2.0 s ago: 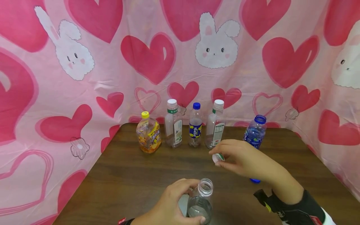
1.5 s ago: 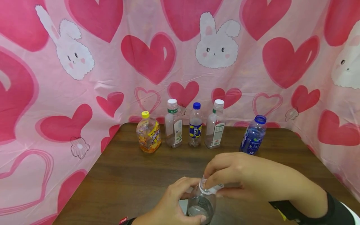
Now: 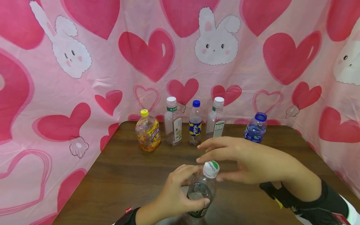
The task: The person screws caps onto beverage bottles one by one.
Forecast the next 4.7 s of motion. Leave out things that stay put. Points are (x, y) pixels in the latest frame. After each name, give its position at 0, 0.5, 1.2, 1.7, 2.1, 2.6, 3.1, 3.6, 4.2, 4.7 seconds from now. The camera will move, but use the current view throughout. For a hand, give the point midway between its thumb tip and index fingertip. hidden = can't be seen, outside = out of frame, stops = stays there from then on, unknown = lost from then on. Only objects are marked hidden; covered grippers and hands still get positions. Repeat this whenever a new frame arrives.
clear water bottle with dark green label: (200, 196) (199, 190) (200, 187) (200, 190) (199, 187) (200, 176) (209, 166) (212, 145) (233, 132) (238, 133)
white cap with green logo: (211, 169) (210, 163) (209, 156) (209, 157) (207, 151) (207, 148) (213, 135) (216, 118) (239, 110) (241, 114)
left hand: (206, 186) (205, 177) (206, 172) (206, 171) (206, 166) (206, 163) (211, 150) (214, 132) (236, 121) (239, 123)
right hand: (206, 174) (205, 167) (203, 160) (205, 158) (202, 154) (202, 151) (214, 149) (206, 201) (202, 210) (203, 210)

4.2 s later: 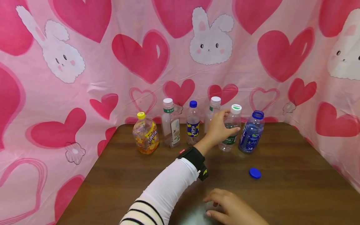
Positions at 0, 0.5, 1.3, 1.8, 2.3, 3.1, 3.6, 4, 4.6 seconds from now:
clear water bottle with dark green label: (231, 131) (237, 132) (239, 127) (240, 127) (235, 127) stops
blue wide-mouth drink bottle: (251, 134) (251, 134) (251, 134) (251, 134) (251, 134) (257, 124) (258, 124) (262, 127) (242, 142)
left hand: (233, 120) (237, 122) (236, 121) (236, 121) (255, 128) (261, 125) (257, 122) (261, 125) (253, 133)
right hand: (203, 211) (204, 211) (203, 212) (204, 212) (214, 205) (218, 208) (219, 213) (219, 212) (222, 210)

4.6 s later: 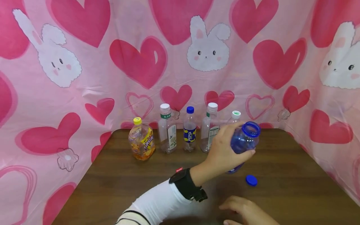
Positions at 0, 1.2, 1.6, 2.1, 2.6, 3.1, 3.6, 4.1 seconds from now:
blue wide-mouth drink bottle: (242, 147) (195, 214) (195, 212) (195, 212) (196, 210) (200, 202) (200, 205) (198, 198)
wide blue bottle cap: (251, 181) (250, 179) (248, 177) (248, 177) (238, 164) (209, 170) (212, 176) (209, 170)
left hand: (249, 139) (195, 208) (196, 205) (197, 206) (200, 202) (207, 190) (210, 191) (208, 181)
right hand: (220, 218) (243, 177) (242, 179) (245, 181) (231, 168) (206, 178) (210, 186) (201, 175)

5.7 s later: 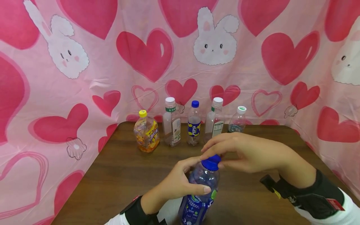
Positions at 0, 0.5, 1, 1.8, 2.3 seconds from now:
blue wide-mouth drink bottle: (201, 192) (202, 187) (202, 180) (203, 158) (246, 149)
wide blue bottle cap: (211, 162) (212, 158) (212, 156) (207, 133) (253, 128)
left hand: (209, 173) (211, 168) (212, 165) (208, 142) (251, 135)
right hand: (208, 167) (206, 163) (207, 159) (212, 183) (213, 208)

